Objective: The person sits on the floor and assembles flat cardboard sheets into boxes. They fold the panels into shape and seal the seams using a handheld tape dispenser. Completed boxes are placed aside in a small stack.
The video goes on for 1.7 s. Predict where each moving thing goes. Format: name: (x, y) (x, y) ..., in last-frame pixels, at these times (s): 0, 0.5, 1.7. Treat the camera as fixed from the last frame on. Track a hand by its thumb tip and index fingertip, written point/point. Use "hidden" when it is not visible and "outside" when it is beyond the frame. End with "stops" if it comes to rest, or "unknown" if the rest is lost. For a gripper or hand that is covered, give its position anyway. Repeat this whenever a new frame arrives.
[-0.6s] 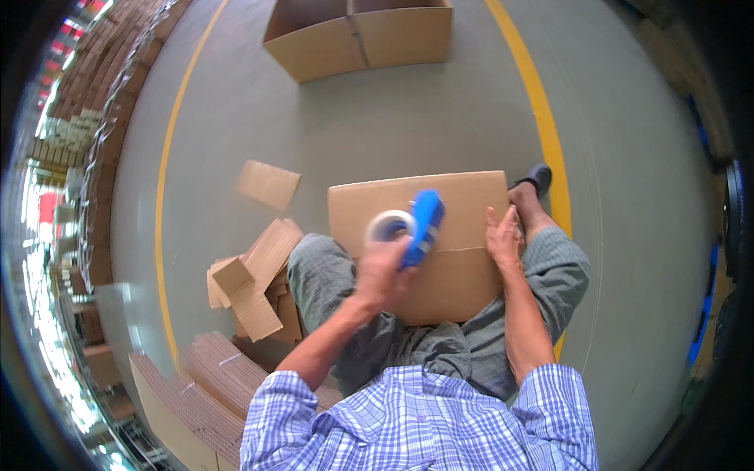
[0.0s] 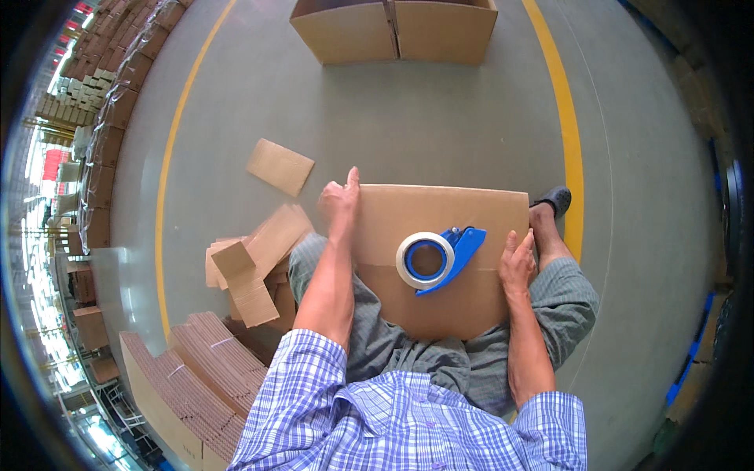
blue tape dispenser with tape roll: (439, 259) (439, 259) (470, 270)
left hand: (351, 172)/(340, 192) (357, 172)/(350, 172) (465, 274)/(456, 256)
right hand: (513, 233)/(532, 228) (512, 232)/(528, 225) (529, 270)/(510, 264)

